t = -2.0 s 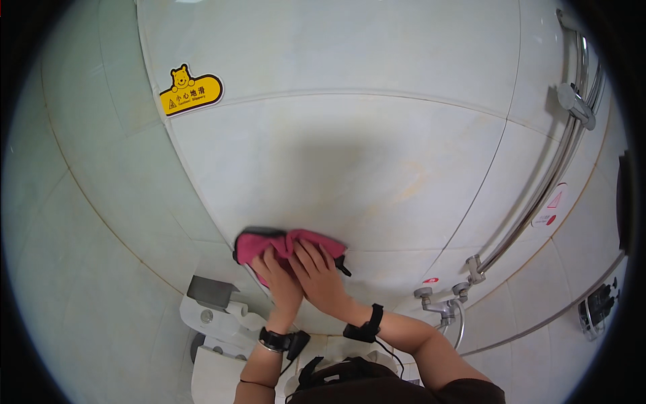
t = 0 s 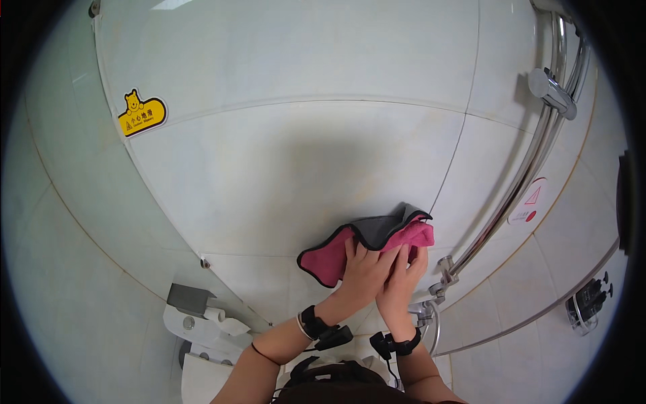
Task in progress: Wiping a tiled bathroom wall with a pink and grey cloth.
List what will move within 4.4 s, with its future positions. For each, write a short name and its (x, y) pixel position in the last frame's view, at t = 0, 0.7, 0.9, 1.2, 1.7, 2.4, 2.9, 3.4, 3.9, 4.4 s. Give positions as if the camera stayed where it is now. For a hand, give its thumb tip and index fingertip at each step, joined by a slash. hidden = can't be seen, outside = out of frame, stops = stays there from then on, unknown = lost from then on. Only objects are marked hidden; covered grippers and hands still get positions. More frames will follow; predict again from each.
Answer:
pink and grey cloth: (367, 242) (369, 259) (354, 277) (346, 245) (329, 252) (300, 239) (280, 251) (259, 268) (240, 269) (279, 257)
left hand: (389, 267)/(393, 245) (387, 276)/(394, 259) (368, 291)/(371, 275) (357, 264)/(361, 240) (342, 270)/(340, 245) (312, 258)/(299, 233) (288, 264)/(271, 243) (259, 279)/(241, 265) (245, 280)/(225, 266) (295, 268)/(273, 250)
right hand: (383, 269)/(400, 246) (384, 270)/(401, 258) (363, 287)/(378, 274) (354, 267)/(365, 247) (339, 279)/(351, 257) (313, 273)/(319, 247) (290, 281)/(290, 257) (265, 294)/(259, 273) (249, 295)/(242, 273) (291, 283)/(292, 261)

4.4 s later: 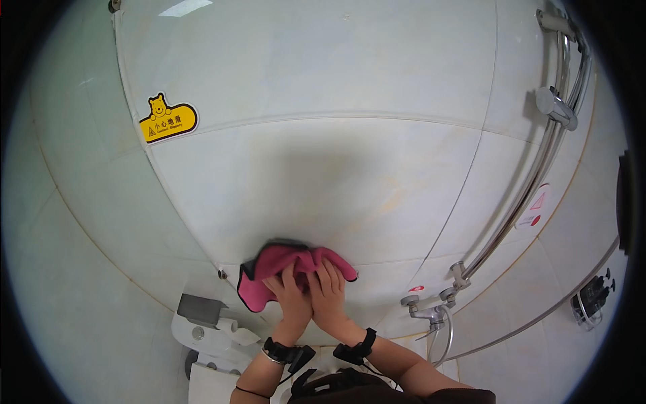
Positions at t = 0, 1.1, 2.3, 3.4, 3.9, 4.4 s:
pink and grey cloth: (295, 268) (361, 272) (405, 238) (318, 285) (302, 284) (265, 270)
left hand: (310, 279)/(289, 261) (382, 286)/(384, 266) (422, 257)/(430, 235) (319, 298)/(310, 280) (306, 300)/(294, 280) (270, 285)/(250, 269)
right hand: (307, 293)/(308, 271) (371, 293)/(391, 271) (403, 264)/(426, 242) (318, 309)/(319, 290) (307, 311)/(306, 289) (272, 299)/(266, 278)

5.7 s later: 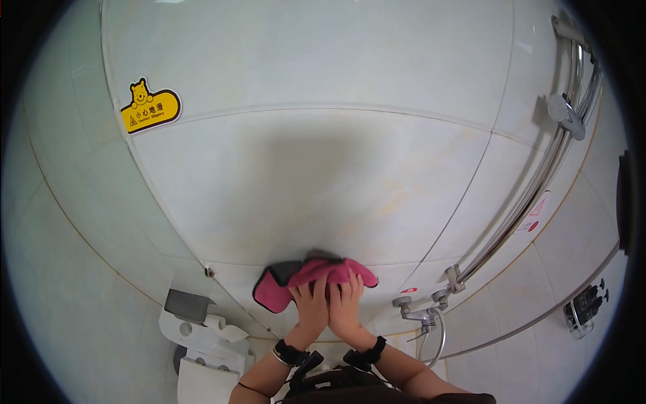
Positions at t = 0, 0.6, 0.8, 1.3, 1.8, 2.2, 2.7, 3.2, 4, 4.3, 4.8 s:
pink and grey cloth: (314, 277) (352, 263) (350, 286) (376, 269) (406, 245) (385, 275) (335, 283) (324, 275) (264, 297) (273, 283) (309, 276)
left hand: (329, 290)/(323, 271) (376, 280)/(379, 257) (369, 301)/(371, 283) (403, 288)/(410, 270) (439, 264)/(450, 241) (402, 293)/(411, 275) (353, 298)/(354, 281) (336, 287)/(333, 268) (263, 302)/(241, 295) (287, 292)/(261, 281) (327, 295)/(321, 273)
right hand: (324, 300)/(329, 281) (366, 283)/(383, 262) (359, 304)/(372, 284) (386, 289)/(410, 270) (411, 266)/(445, 249) (378, 296)/(405, 276) (341, 303)/(356, 284) (329, 298)/(337, 279) (273, 318)/(263, 298) (291, 304)/(285, 284) (317, 300)/(323, 279)

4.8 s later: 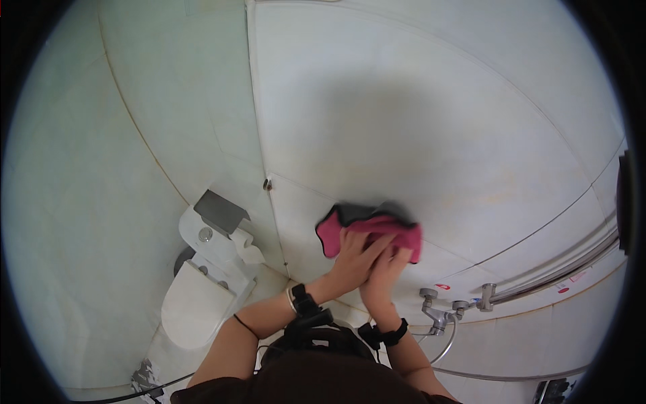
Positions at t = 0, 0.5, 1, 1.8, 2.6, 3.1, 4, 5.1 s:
pink and grey cloth: (369, 228) (401, 248) (423, 261) (455, 244) (484, 255) (497, 214) (386, 176) (368, 232)
left hand: (378, 255)/(384, 231) (413, 277)/(427, 263) (442, 284)/(452, 274) (474, 272)/(485, 260) (494, 282)/(512, 270) (509, 243)/(532, 219) (378, 186)/(372, 149) (366, 243)/(362, 217)
right hand: (364, 256)/(381, 237) (395, 271)/(420, 257) (418, 274)/(448, 266) (442, 266)/(480, 256) (479, 265)/(507, 267) (499, 240)/(525, 231) (387, 196)/(400, 168) (367, 250)/(377, 232)

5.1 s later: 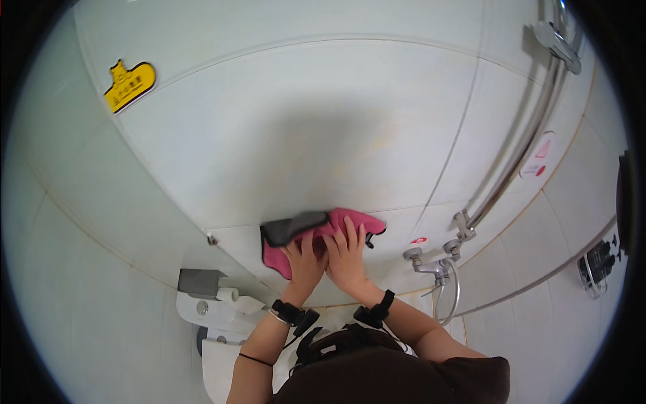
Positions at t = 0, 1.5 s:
pink and grey cloth: (318, 234) (403, 202)
left hand: (325, 244)/(304, 225) (419, 218)/(425, 199)
right hand: (327, 250)/(324, 231) (399, 229)/(423, 204)

